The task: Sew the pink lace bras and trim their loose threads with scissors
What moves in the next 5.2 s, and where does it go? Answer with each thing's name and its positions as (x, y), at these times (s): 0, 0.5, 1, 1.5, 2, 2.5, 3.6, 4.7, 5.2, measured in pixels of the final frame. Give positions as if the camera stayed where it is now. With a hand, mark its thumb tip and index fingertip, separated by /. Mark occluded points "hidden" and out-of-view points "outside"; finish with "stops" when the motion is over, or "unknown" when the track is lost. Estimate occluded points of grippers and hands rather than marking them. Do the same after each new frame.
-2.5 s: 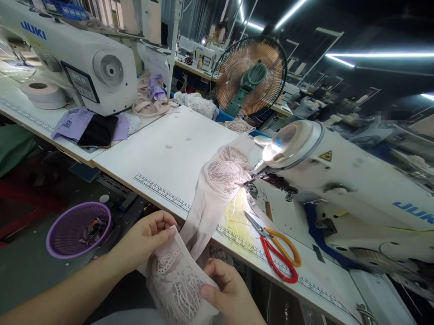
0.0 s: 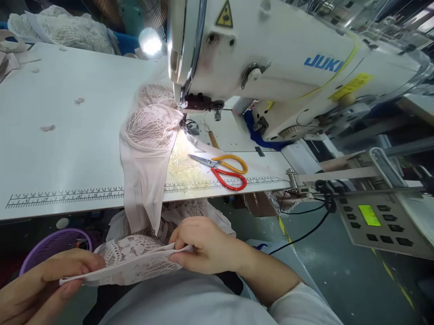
pink lace bra: (132, 260) (144, 251) (148, 265) (156, 269) (77, 294) (1, 229) (30, 212) (33, 214) (39, 222)
right hand: (170, 258)/(182, 257) (171, 259)/(165, 254) (180, 262)/(173, 263) (185, 253)/(181, 252) (143, 244)/(141, 240) (80, 195)/(80, 198) (124, 186)/(121, 193) (183, 207)/(193, 211) unknown

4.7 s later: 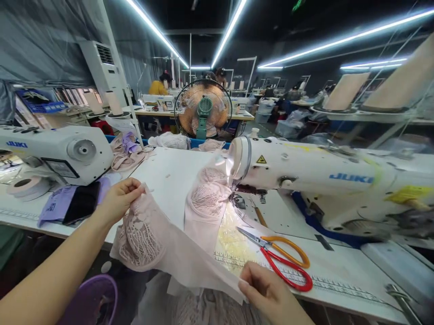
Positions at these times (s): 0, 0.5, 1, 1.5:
pink lace bra: (156, 242) (170, 248) (168, 260) (187, 275)
left hand: (151, 188)/(142, 189) (158, 192)/(149, 191) (182, 218)/(177, 209) (199, 236)/(194, 231)

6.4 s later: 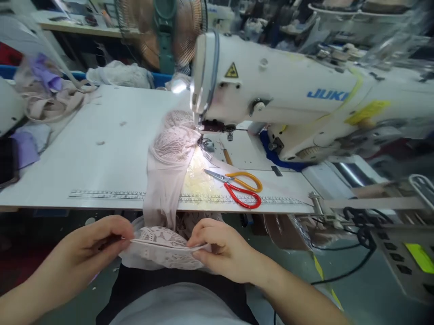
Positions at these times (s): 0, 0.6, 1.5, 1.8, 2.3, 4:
pink lace bra: (161, 248) (155, 271) (159, 262) (149, 258) (133, 256) (94, 270)
scissors with red and orange handles: (235, 185) (235, 185) (235, 185) (235, 185) (232, 190) (192, 229)
right hand: (195, 253)/(187, 252) (197, 263)/(194, 254) (193, 248)/(190, 239) (189, 241)/(183, 233) (243, 196)/(234, 187) (182, 246)/(203, 243)

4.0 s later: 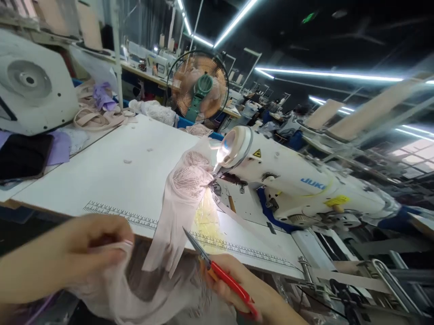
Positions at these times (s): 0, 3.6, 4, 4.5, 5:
pink lace bra: (119, 293) outside (131, 316) (159, 298) (158, 304)
scissors with red and orange handles: (216, 269) (191, 280) (166, 281) (172, 261) (166, 257)
left hand: (131, 261)/(127, 268) (84, 309)/(74, 324) (145, 296)/(150, 291) (164, 279)/(157, 278) (163, 273)/(159, 272)
right hand: (217, 284)/(219, 289) (184, 285)/(192, 285) (166, 297)/(177, 282) (180, 278)/(189, 265) (175, 275)/(189, 264)

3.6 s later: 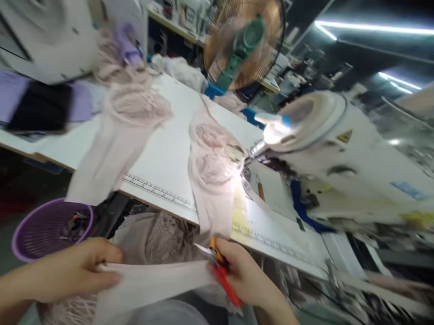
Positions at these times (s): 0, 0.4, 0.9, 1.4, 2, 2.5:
pink lace bra: (125, 291) (160, 288) (189, 279) (188, 284) (186, 285) (173, 276)
scissors with red and orange handles: (218, 264) (194, 260) (204, 244) (199, 240) (190, 243) (220, 297)
left hand: (114, 269)/(106, 281) (172, 269)/(176, 266) (191, 258)/(183, 255) (190, 252)/(185, 249) (199, 260)/(193, 253) (182, 249)/(176, 257)
right hand: (210, 267)/(221, 270) (193, 275)/(207, 266) (209, 262)/(222, 253) (205, 259)/(221, 251) (201, 260)/(208, 250) outside/(224, 300)

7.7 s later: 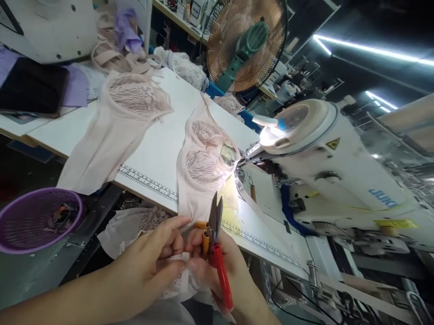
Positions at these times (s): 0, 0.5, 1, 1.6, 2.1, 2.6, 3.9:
pink lace bra: (178, 284) (165, 272) (153, 271) (147, 275) (139, 276) (138, 262) (129, 280)
scissors with red and orange handles: (214, 248) (202, 238) (188, 272) (186, 272) (182, 266) (203, 259) (215, 309)
left hand: (178, 257)/(191, 222) (170, 251)/(163, 264) (164, 251)/(157, 256) (166, 247)/(156, 251) (157, 245)/(144, 251) (133, 229)/(125, 236) (108, 251)/(94, 236)
right hand: (186, 262)/(193, 248) (175, 243)/(180, 243) (178, 291)/(190, 279) (166, 310)/(184, 282) (168, 280)/(186, 276) (185, 268)/(184, 246) (225, 311)/(225, 319)

